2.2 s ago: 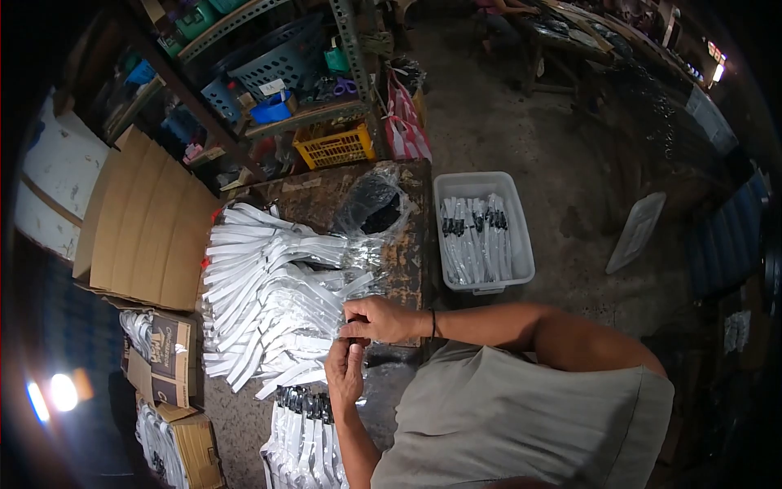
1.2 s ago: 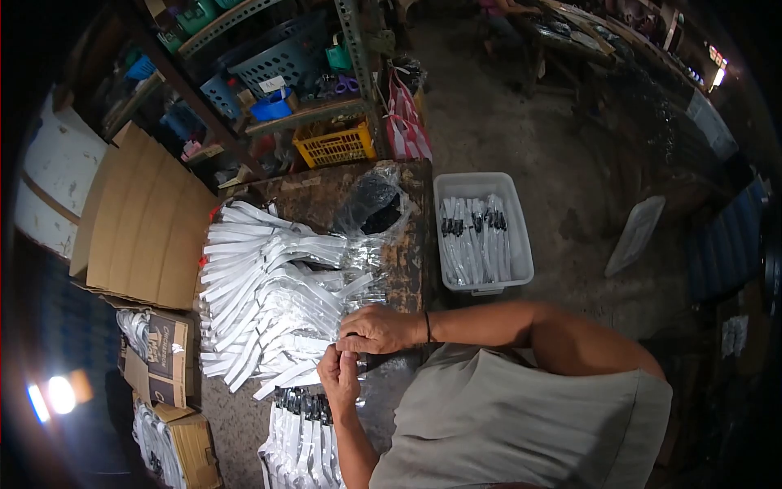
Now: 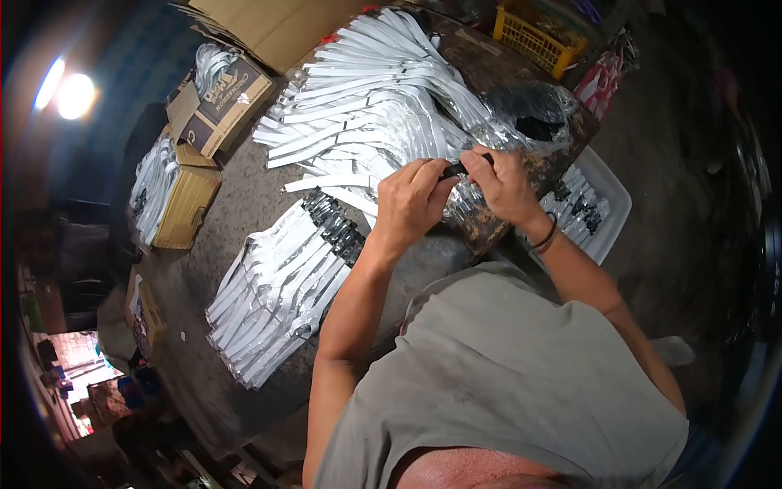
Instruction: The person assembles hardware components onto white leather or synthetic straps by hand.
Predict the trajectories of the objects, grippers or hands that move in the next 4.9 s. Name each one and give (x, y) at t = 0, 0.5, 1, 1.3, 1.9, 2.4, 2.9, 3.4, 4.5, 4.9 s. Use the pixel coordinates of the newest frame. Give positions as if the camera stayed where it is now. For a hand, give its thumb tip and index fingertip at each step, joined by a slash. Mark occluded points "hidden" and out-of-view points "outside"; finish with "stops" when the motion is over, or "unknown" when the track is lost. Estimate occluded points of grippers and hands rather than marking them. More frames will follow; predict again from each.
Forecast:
white strap in clear plastic sleeve: (422, 149) (418, 145) (421, 148) (425, 129) (439, 184) (460, 180) (472, 171) (486, 157) (538, 145) (656, 166)
black plastic hanger tab: (462, 167) (455, 168) (456, 147) (462, 133) (476, 145) hidden hidden hidden hidden hidden
left hand: (453, 182)/(448, 166) (457, 189)/(441, 153) (442, 176)/(433, 179) (452, 157)/(449, 159) (491, 150)/(488, 153) (515, 145)/(508, 150) (532, 139)/(525, 140) (561, 130)/(562, 125) (587, 197)/(596, 169) (654, 217)/(675, 195)
right hand: (465, 157)/(471, 176) (464, 149)/(466, 169) (457, 128)/(470, 141) (456, 118)/(468, 125) (504, 141)/(504, 142) (536, 143)/(535, 140) (568, 134)/(564, 133) (563, 152)/(555, 128) (678, 22)/(664, 22) unknown

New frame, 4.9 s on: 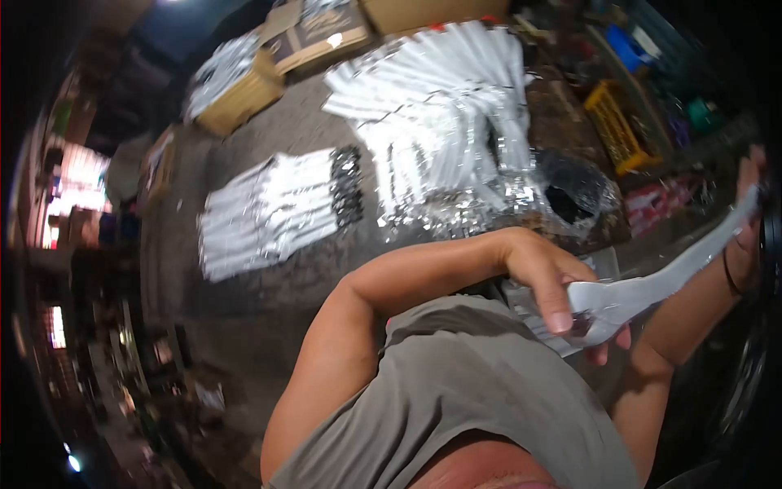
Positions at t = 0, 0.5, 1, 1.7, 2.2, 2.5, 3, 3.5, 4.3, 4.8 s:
white strap in clear plastic sleeve: (611, 301) (312, 267) (207, 250) (276, 244) (270, 232) (275, 226) stops
black plastic hanger tab: hidden hidden hidden (348, 216) (353, 207) (347, 199) stops

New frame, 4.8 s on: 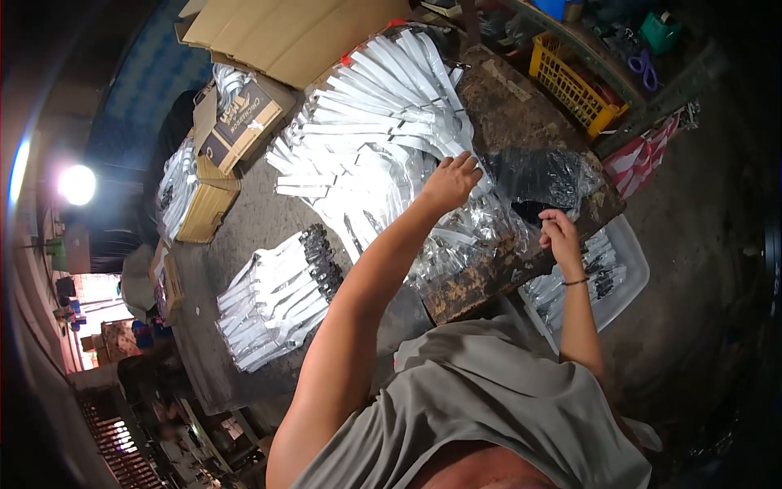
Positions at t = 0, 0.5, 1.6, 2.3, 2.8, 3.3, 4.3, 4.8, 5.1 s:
white strap in clear plastic sleeve: (464, 153) (462, 146) (344, 259) (349, 284) (360, 298) (357, 308) (366, 310) (408, 338) (407, 335)
black plastic hanger tab: (541, 221) (557, 236) (383, 273) hidden hidden hidden hidden hidden hidden
left hand: (471, 182)/(476, 172) (467, 167)/(469, 164) (352, 287)/(328, 251) (311, 254)/(316, 233) (339, 268)/(344, 252) (340, 278)/(345, 261) (381, 310)/(369, 270) (428, 303)/(432, 300) (426, 303)/(434, 294)
right hand: (545, 220)/(542, 217) (557, 239)/(558, 234) (386, 284)/(384, 270) (376, 295)/(382, 299) (376, 290)/(378, 291) (368, 291)/(372, 294) (358, 292)/(366, 285) (423, 313)/(428, 301) (431, 302)/(436, 291)

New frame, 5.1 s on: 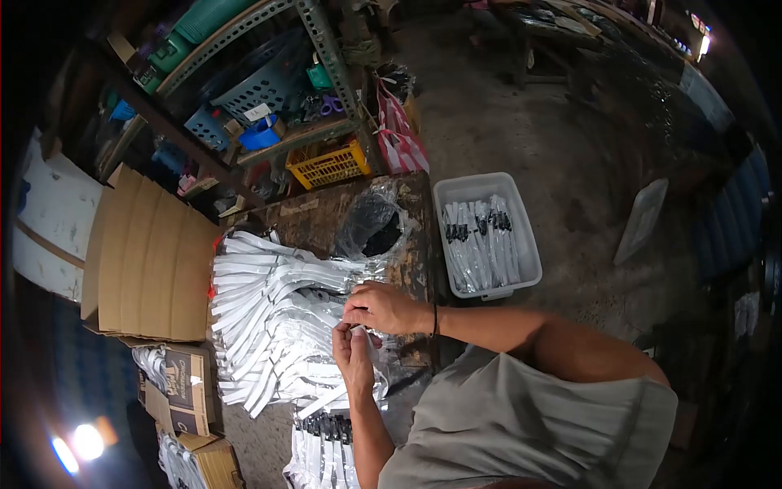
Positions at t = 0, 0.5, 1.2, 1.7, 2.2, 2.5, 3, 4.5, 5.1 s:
white strap in clear plastic sleeve: (374, 357) (370, 356) (360, 349) (383, 373) (385, 381) (387, 391) (366, 375) (327, 401) (330, 402)
black plastic hanger tab: hidden hidden (346, 321) (365, 331) (365, 343) (370, 361) (377, 359) (342, 344) (343, 342)
left hand: (357, 328)/(357, 321) (337, 331)/(342, 329) (346, 330)/(337, 319) (364, 337)/(369, 329) (359, 347)/(375, 334) (368, 366)/(378, 347) (375, 361)/(381, 352) (346, 362)/(343, 351) (352, 355)/(359, 348)
right hand: (350, 317)/(350, 314) (351, 306)/(344, 299) (347, 321)/(347, 314) (445, 208)/(452, 192) unknown

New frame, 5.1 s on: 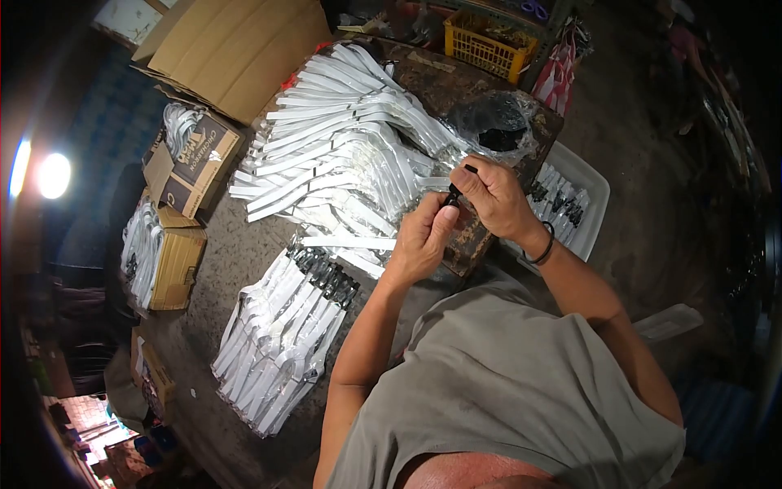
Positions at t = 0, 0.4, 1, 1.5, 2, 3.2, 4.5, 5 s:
white strap in clear plastic sleeve: (391, 242) (425, 231) (450, 258) (450, 265) (456, 260) (453, 259) (448, 254) (423, 225)
black plastic hanger tab: (457, 188) (450, 197) (456, 199) (458, 199) (459, 198) (467, 205) hidden (453, 168)
left hand: (454, 209)/(457, 207) (448, 208)/(448, 197) (456, 206)/(455, 205) (442, 211)/(447, 218) (459, 212)/(446, 200) (456, 213)/(452, 198) (459, 230)/(454, 200) (447, 207)/(451, 200)
right hand: (454, 169)/(469, 187) (451, 178)/(454, 190) (463, 195)/(461, 193) (453, 212)/(459, 208) (465, 182)/(474, 197) (473, 203)/(476, 206) (480, 201)/(488, 196) (452, 159)/(466, 152)

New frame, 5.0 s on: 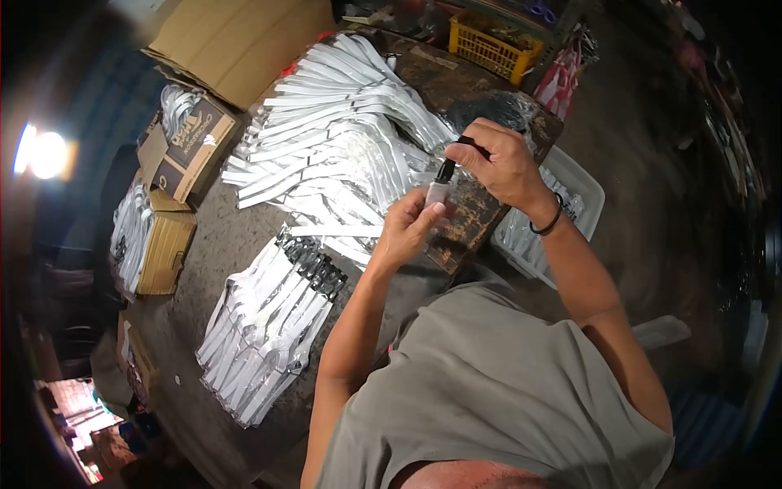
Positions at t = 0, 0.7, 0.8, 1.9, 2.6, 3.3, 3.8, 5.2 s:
white strap in clear plastic sleeve: (415, 220) (490, 228) (497, 224) (558, 184) (402, 222) (229, 365) (235, 352) (287, 312)
black plastic hanger tab: (450, 164) (476, 157) (480, 172) hidden hidden (287, 282) (292, 279) (324, 263)
left hand: (441, 204)/(445, 197) (455, 191)/(459, 189) (456, 195)/(460, 194) (534, 270)/(550, 248) (409, 334)/(411, 320) (225, 412)/(220, 406) (261, 339)/(240, 328) (440, 316)/(445, 305)
right hand: (449, 155)/(465, 148) (468, 167)/(469, 160) (471, 169)/(472, 160) outside outside (296, 270)/(294, 260) (303, 269)/(303, 264) (662, 198)/(667, 207)

